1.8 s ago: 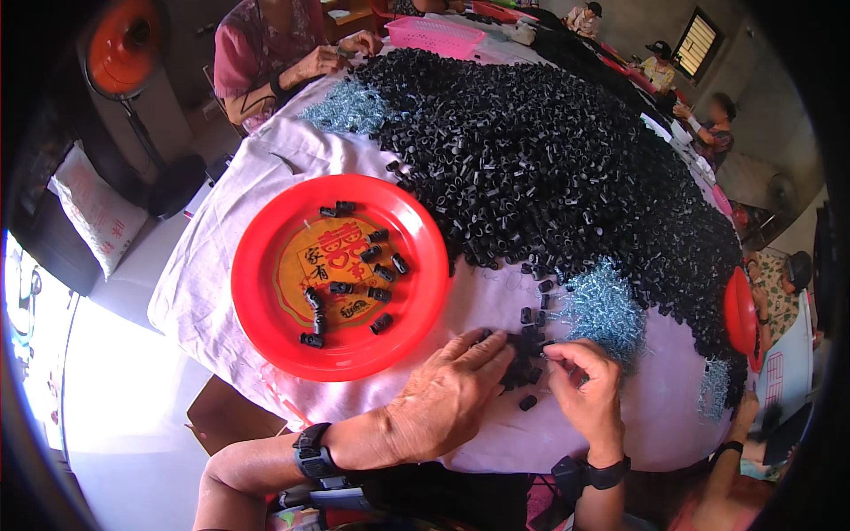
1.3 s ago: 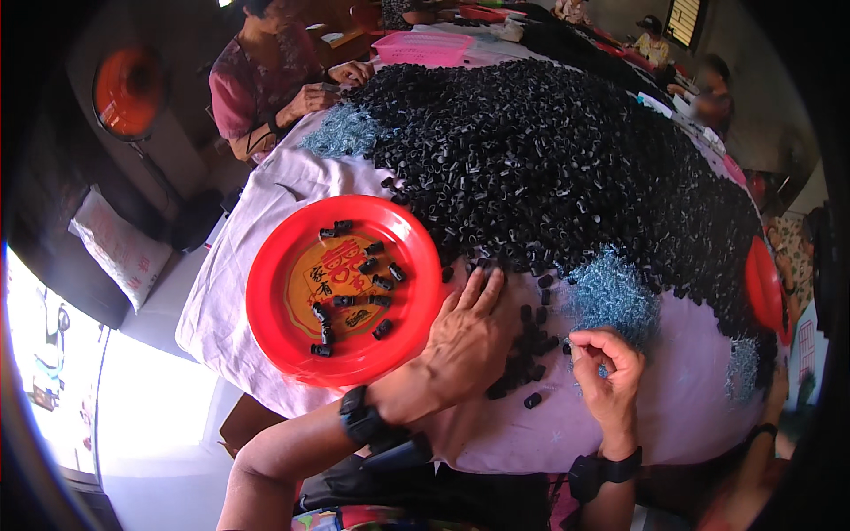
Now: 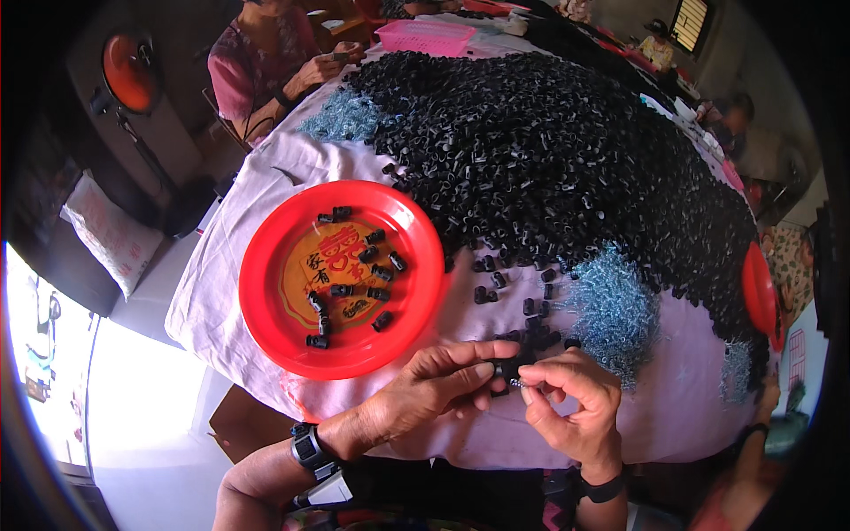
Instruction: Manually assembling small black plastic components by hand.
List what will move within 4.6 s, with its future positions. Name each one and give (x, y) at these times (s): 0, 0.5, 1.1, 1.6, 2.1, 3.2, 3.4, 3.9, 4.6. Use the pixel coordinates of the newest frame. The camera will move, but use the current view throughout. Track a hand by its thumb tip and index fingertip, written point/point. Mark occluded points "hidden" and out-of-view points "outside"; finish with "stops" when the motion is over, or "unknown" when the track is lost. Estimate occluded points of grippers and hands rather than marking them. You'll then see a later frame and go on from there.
black plastic cord-lock barrel: (505, 370) (500, 378) (509, 383) (495, 384) (480, 393) (479, 393) (480, 391) stops
left hand: (488, 365)/(511, 356) (490, 374)/(501, 369) (497, 383)/(508, 376) (477, 384)/(503, 381) (464, 394)/(488, 391) (463, 400)/(489, 387) (465, 396)/(491, 385) (469, 400)/(494, 388) (474, 399)/(497, 387)
right hand: (528, 388)/(527, 369) (522, 403)/(516, 384) (528, 393)/(515, 366) outside outside (492, 397)/(486, 381) (495, 402)/(485, 386) (498, 397)/(488, 381) (500, 395)/(493, 380)

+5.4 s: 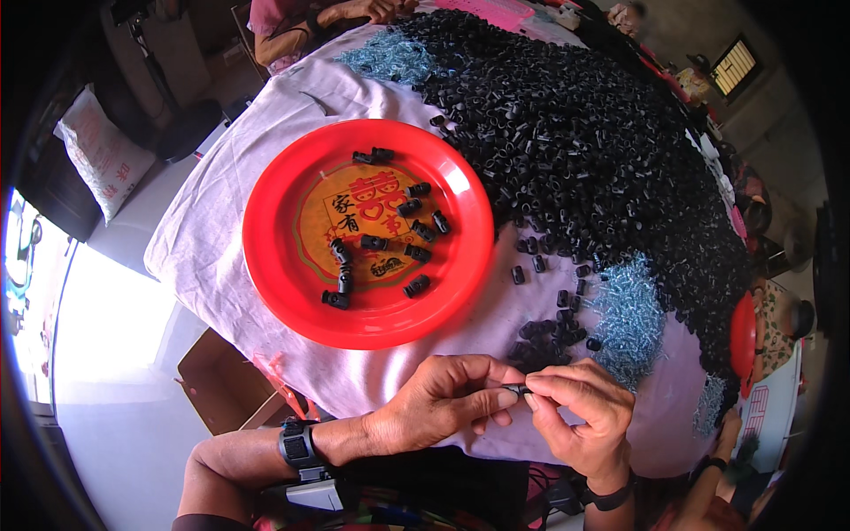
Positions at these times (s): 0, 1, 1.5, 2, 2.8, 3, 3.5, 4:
left hand: (507, 395)/(520, 383) (508, 404)/(515, 394) (504, 408)/(507, 390) (512, 410)/(520, 405) (509, 406)/(510, 391) (515, 407)/(521, 399) (517, 405)/(522, 409) (516, 413)/(521, 407)
right hand: (535, 393)/(532, 379) (532, 397)/(531, 388) (528, 399)/(529, 388) (538, 407)/(539, 397) (528, 398)/(530, 390) (540, 402)/(543, 392) (535, 409)/(532, 400) (537, 412)/(536, 398)

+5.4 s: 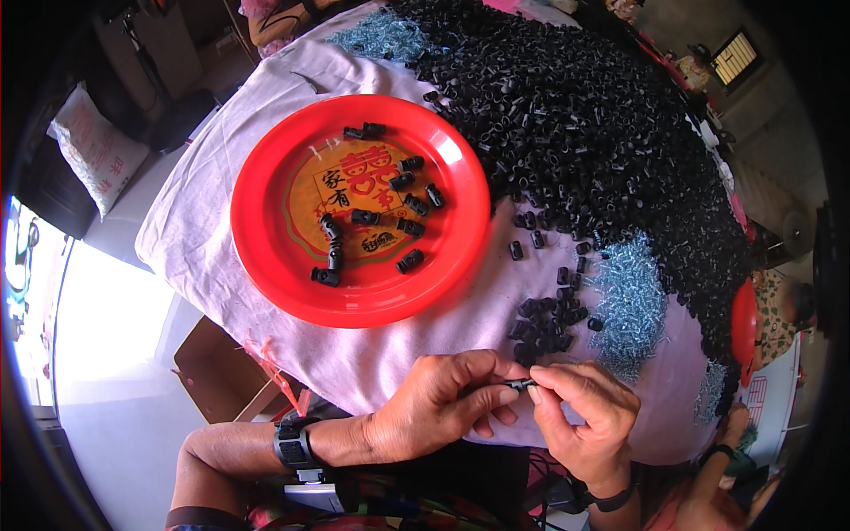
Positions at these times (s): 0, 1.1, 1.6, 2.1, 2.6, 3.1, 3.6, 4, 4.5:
black plastic cord-lock barrel: (514, 385) (520, 387) (519, 391) (517, 393) (518, 385) (519, 382) (520, 380) (520, 378) (533, 367)
left hand: (509, 394)/(517, 379) (517, 395)/(526, 382) (514, 400)/(523, 382) (511, 408)/(518, 390) (515, 394)/(514, 380) (523, 381)/(526, 384) (516, 352)/(528, 366) (512, 373)/(529, 390) (500, 353)/(525, 370)
right hand: (538, 387)/(539, 370) (541, 388)/(543, 374) (540, 395)/(542, 380) (534, 395)/(539, 386) (528, 400)/(533, 372) (516, 394)/(528, 362) (498, 382)/(517, 337) (509, 386)/(517, 347) (515, 369)/(532, 335)

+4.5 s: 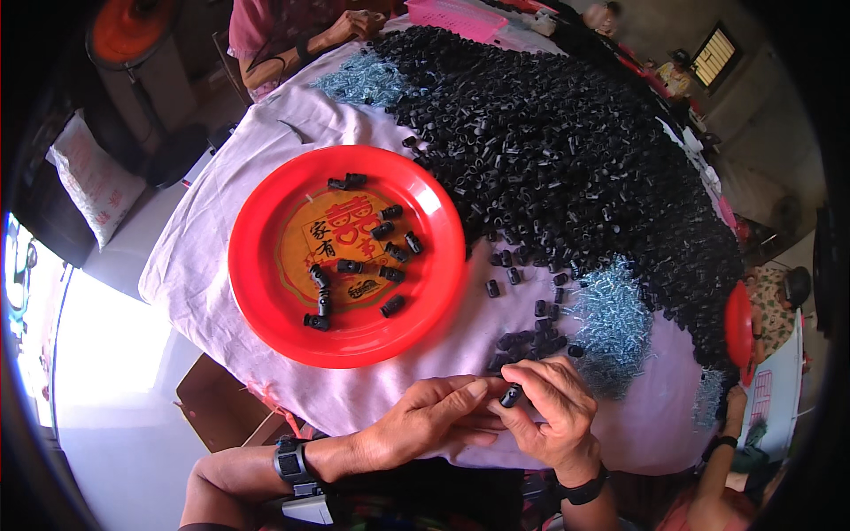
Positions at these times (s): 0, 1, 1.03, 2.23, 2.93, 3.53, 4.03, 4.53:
black plastic cord-lock barrel: (511, 396) (375, 220) stops
small metal spring: hidden hidden hidden (555, 368) (562, 349) (523, 374) hidden hidden
left hand: (479, 384)/(507, 397) (492, 443)/(502, 426) (490, 443)/(501, 424) (480, 383)/(500, 357) (469, 315)/(494, 279) (496, 352)/(516, 360) (498, 370)/(520, 366) (502, 379)/(513, 375)
right hand: (496, 397)/(509, 366) (427, 300)/(410, 207) (436, 298)/(421, 207) (557, 376)/(557, 366) (567, 350)/(565, 341) (528, 376)/(531, 364) (524, 378)/(526, 369) (538, 346)/(539, 330)

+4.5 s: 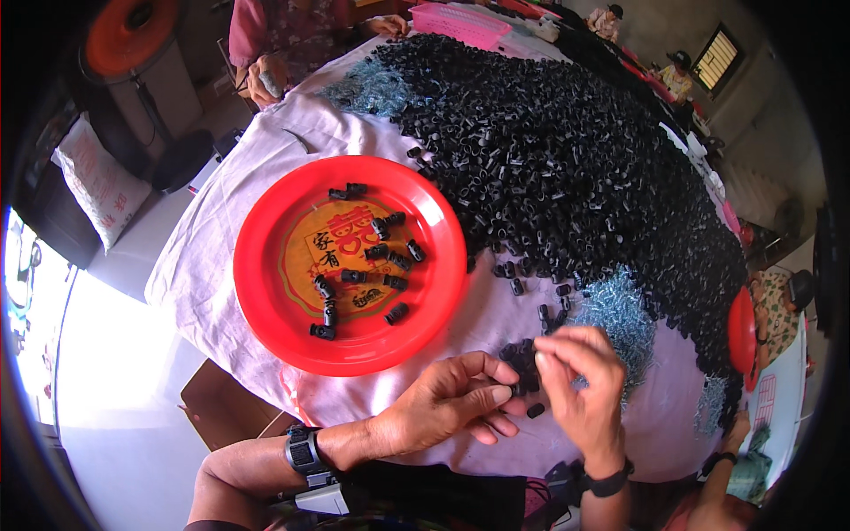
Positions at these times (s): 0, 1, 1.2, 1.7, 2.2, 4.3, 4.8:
black plastic plunger: hidden (534, 283) (533, 286) (535, 338) (521, 391) (516, 400) (514, 400)
left hand: (504, 390)/(515, 386) (495, 390)/(506, 387) (496, 391)/(505, 388) (500, 390)/(517, 381) (503, 398)/(516, 389) (502, 407)/(517, 394) (502, 409)/(511, 401)
right hand: (541, 357)/(541, 342) (547, 286)/(543, 277) (544, 291)/(543, 281) (541, 342)/(537, 327) (520, 398)/(520, 374) (527, 406)/(527, 390) (522, 403)/(523, 391)

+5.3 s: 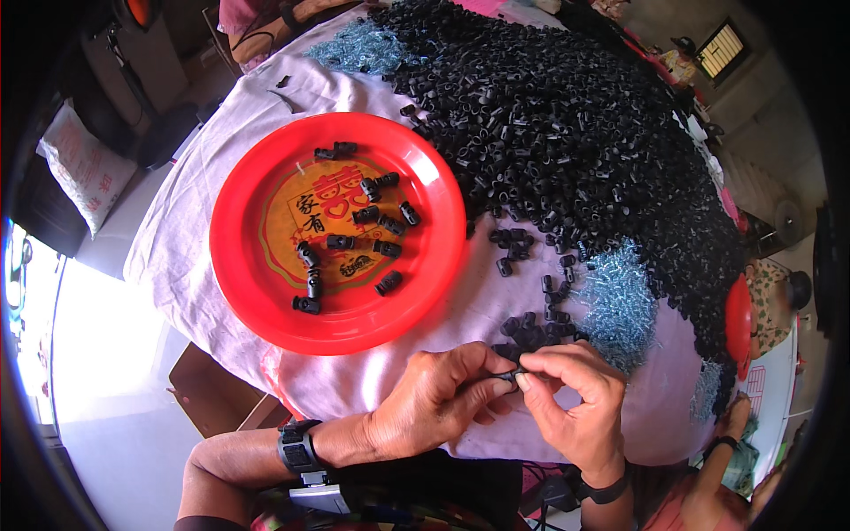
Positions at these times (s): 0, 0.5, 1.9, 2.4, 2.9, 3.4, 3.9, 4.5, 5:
black plastic cord-lock barrel: (511, 377) (518, 367) (519, 370) (515, 366) (511, 364) (524, 370) (525, 392) stops
left hand: (501, 384)/(505, 372) (511, 376)/(515, 372) (509, 370)/(526, 383) (506, 365)/(526, 379) (501, 364)/(524, 376) (513, 366)/(534, 378) (523, 398)/(530, 398) (519, 401)/(530, 391) (521, 400)/(522, 392)
right hand: (527, 376)/(530, 357) (515, 386)/(526, 346) (508, 380)/(518, 339) (505, 378)/(513, 337) (502, 377)/(506, 337) (508, 376)/(521, 338) (543, 398)/(536, 375) (542, 398)/(536, 382) (539, 399)/(542, 385)

